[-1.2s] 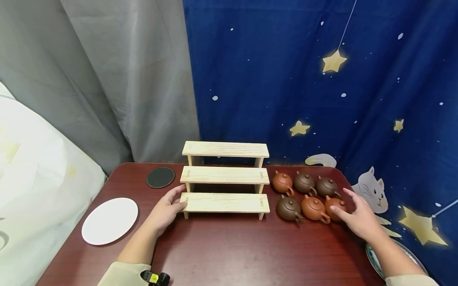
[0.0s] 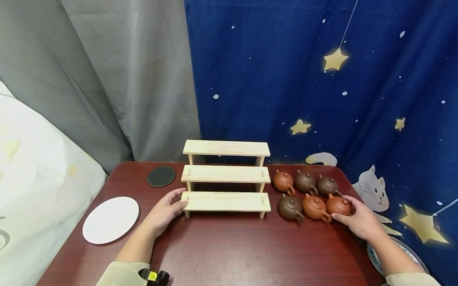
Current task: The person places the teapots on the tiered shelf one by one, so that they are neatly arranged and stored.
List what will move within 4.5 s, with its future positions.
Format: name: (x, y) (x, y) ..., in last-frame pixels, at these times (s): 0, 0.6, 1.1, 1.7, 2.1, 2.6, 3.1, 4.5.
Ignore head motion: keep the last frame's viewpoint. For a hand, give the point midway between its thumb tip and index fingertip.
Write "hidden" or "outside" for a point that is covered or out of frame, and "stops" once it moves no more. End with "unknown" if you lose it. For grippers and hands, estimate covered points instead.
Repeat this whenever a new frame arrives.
red-brown clay teapot: (339, 207) (324, 188) (284, 176) (237, 150) (219, 141) stops
right hand: (334, 205) (319, 186) (278, 173) (230, 148) (213, 138) (209, 136) (214, 136) (298, 182)

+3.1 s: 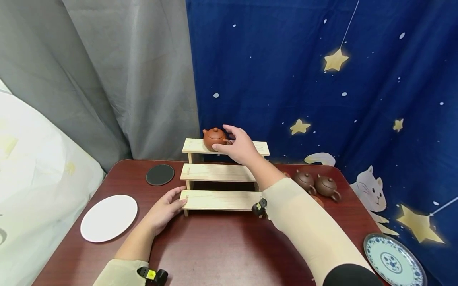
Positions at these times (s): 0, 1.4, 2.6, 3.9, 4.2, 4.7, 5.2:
red-brown clay teapot: (318, 202) (318, 202) (312, 206) (316, 197) (307, 192) (288, 178) (266, 152)
right hand: (214, 135) (297, 182) (309, 204) (310, 195) (302, 189) (285, 175) (260, 150)

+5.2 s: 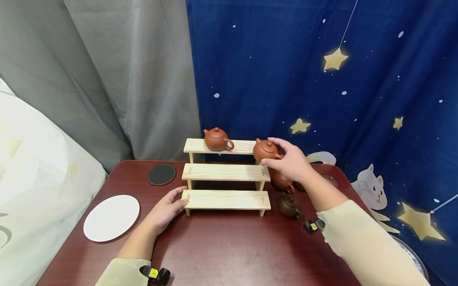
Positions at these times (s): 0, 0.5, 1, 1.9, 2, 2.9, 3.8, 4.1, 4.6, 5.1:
red-brown clay teapot: (266, 151) (250, 138) stops
dark brown clay teapot: (289, 206) (289, 206) (289, 206) (289, 206) (289, 206) (289, 206) (288, 204) (289, 204) (288, 197) (254, 189)
right hand: (261, 149) (245, 136) (242, 136) (264, 155) (269, 162) (287, 187) (285, 202) (285, 204) (284, 196) (250, 188)

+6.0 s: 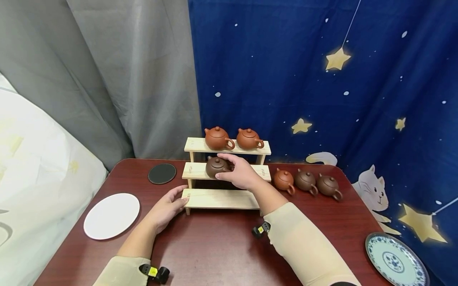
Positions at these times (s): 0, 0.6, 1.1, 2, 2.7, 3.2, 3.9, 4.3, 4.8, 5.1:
dark brown clay teapot: (327, 185) (327, 185) (327, 185) (327, 185) (327, 185) (327, 184) (328, 182) (316, 176) (285, 174) (268, 171)
right hand: (212, 165) (210, 164) (223, 166) (295, 178) (327, 176) (323, 182) (324, 180) (311, 173) (280, 171) (263, 169)

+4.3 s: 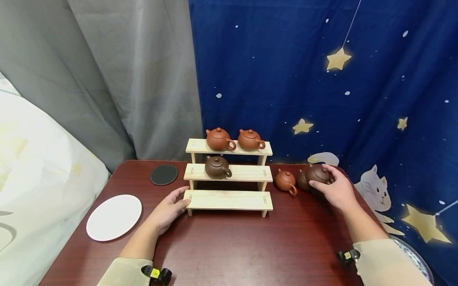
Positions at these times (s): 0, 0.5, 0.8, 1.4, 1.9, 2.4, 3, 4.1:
dark brown clay teapot: (318, 176) (287, 174) (269, 172) (251, 167) stops
right hand: (312, 173) (282, 171) (265, 169) (245, 164) (246, 164) (276, 166) (307, 168) (303, 178)

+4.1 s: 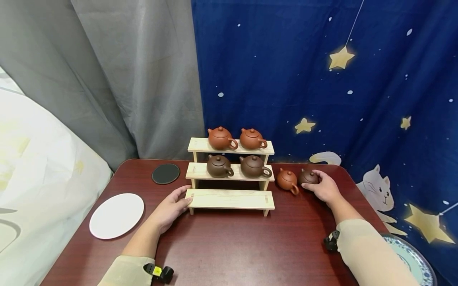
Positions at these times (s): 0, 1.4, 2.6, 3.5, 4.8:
dark brown clay teapot: (309, 179) (263, 190) (220, 194) stops
right hand: (305, 177) (257, 190) (213, 193) (231, 190) (291, 175)

